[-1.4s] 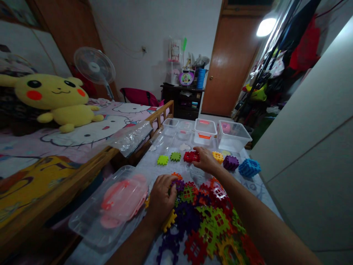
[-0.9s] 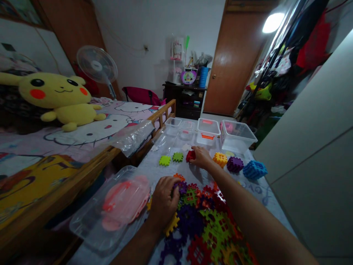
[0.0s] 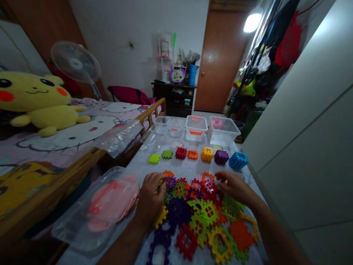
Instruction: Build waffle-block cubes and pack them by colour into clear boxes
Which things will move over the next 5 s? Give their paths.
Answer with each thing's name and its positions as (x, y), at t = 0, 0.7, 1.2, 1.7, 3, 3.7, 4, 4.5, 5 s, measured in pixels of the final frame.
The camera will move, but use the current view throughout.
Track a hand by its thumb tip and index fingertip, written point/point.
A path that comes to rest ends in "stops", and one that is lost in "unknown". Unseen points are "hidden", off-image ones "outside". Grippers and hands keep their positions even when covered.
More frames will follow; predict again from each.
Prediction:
red window waffle tile: (209, 187) (209, 187) (209, 187) (205, 188) (208, 188) (205, 182) (216, 170) (215, 181) (215, 181)
right hand: (218, 183)/(213, 178) (212, 180)/(208, 172) (217, 196)/(204, 184) (217, 195)/(210, 187) (218, 186)/(217, 186) (208, 180)/(203, 179) (219, 172)/(216, 167) (218, 178)/(214, 174) (215, 187)/(212, 173)

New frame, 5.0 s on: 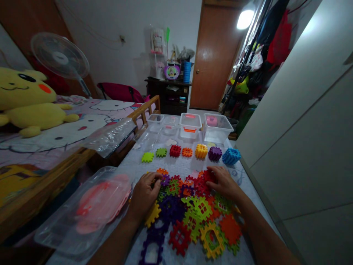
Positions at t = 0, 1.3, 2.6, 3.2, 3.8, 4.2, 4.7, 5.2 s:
red window waffle tile: (208, 177) (201, 162) (174, 148) stops
red waffle tiles: hidden (202, 186) (202, 186) (202, 186) (202, 186) (202, 186) (204, 175) (200, 180)
right hand: (209, 183)/(206, 169) (201, 168)/(197, 154) (176, 155)/(174, 141) (186, 149)/(184, 138) (214, 177)/(209, 177) (210, 189)/(201, 179) (209, 173)/(204, 173) (198, 182)/(193, 174)

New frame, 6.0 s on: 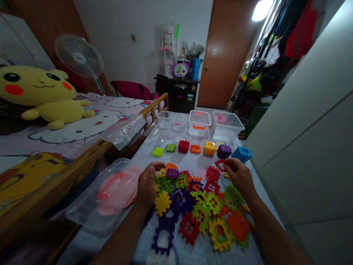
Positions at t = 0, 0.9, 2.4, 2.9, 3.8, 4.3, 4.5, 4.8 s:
red waffle tiles: (217, 169) (213, 173) (185, 143) stops
left hand: (152, 167)/(163, 166) (164, 169)/(167, 168) (167, 172)/(170, 171) (167, 172)/(169, 170) stops
right hand: (223, 165)/(222, 164) (211, 176)/(213, 164) (184, 146)/(184, 136) (186, 146)/(186, 134) (213, 180)/(213, 170) (216, 169)/(216, 171) (212, 176)/(212, 177) (203, 183)/(201, 177)

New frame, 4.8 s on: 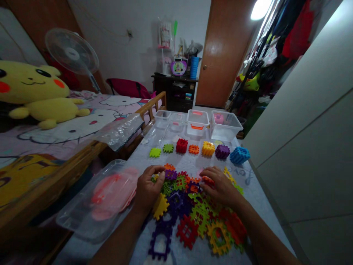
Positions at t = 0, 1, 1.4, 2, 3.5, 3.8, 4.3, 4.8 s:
solid orange waffle tile: (170, 167) (170, 167) (174, 168) hidden (174, 164) (183, 154) (185, 170) (184, 169)
orange frame waffle tile: (207, 180) (209, 176) (207, 175) (208, 173) (207, 174) (208, 174) (208, 172) hidden
left hand: (163, 173)/(164, 171) (172, 177)/(174, 167) (165, 170)/(171, 167) (174, 174)/(173, 166) (172, 162)/(175, 163) (179, 154)/(184, 153) (170, 168)/(175, 167) (166, 172)/(171, 169)
right hand: (201, 184)/(199, 178) (219, 172)/(215, 172) (210, 180)/(208, 170) (210, 179)/(207, 170) (211, 178)/(207, 171) (211, 178)/(207, 172) (206, 175)/(203, 168) (186, 174)/(184, 158)

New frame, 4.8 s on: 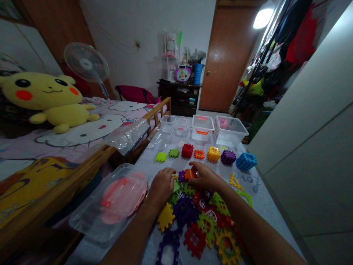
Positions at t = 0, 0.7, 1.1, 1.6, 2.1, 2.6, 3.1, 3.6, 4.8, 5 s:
solid orange waffle tile: (190, 174) (214, 178) (213, 178) (200, 154) stops
solid orange waffle tile: (246, 238) (246, 238) (246, 238) (246, 238) (246, 238) (246, 238) hidden hidden (248, 234) (254, 234)
left hand: (172, 177)/(177, 174) (174, 178)/(178, 176) (174, 178)/(178, 176) (174, 178)/(178, 175) (174, 179)/(177, 176) (174, 178)/(177, 176) (174, 177)/(177, 175) (173, 177)/(177, 175) (179, 173)/(182, 173) (184, 187)/(185, 179)
right hand: (192, 180)/(189, 163) (214, 184)/(214, 176) (213, 183)/(214, 177) (200, 161)/(202, 152) (198, 160)/(198, 150) (203, 162)/(201, 151) (201, 193)/(197, 183) (210, 176)/(208, 169) (231, 238)/(226, 204) outside/(206, 216)

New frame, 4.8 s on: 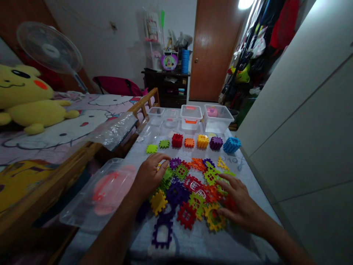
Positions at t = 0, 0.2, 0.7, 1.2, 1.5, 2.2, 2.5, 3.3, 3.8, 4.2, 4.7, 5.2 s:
red window waffle tile: (186, 215) (186, 215) (186, 215) (183, 211) (187, 205) stops
purple arch waffle tile: (163, 232) (163, 232) (163, 232) (168, 209) (175, 190) hidden hidden hidden hidden hidden hidden hidden
solid yellow waffle tile: (158, 201) (158, 201) (162, 198) (165, 195) (168, 191) (170, 184) stops
yellow arch waffle tile: (215, 216) (210, 216) (196, 193) hidden hidden hidden hidden hidden hidden hidden hidden hidden
purple waffle tile: hidden hidden hidden hidden hidden (196, 171) (203, 166) (195, 172) (198, 167) (200, 167) (200, 169) (199, 171)
left hand: (168, 161)/(171, 161) (173, 172)/(174, 165) (164, 259)/(173, 191) (165, 221)/(171, 181) (169, 198)/(172, 174) (169, 167)/(173, 161) (166, 166)/(170, 161) (166, 168)/(170, 165) stops
right hand: (217, 209)/(213, 183) (203, 235)/(196, 195) (197, 201)/(188, 185) (180, 201)/(171, 183) (187, 184)/(178, 172) (203, 164)/(200, 160) (207, 162)/(204, 161) (192, 181)/(192, 176) (198, 166)/(195, 162) (206, 163)/(203, 161) (206, 167)/(205, 160) (207, 166)/(205, 163)

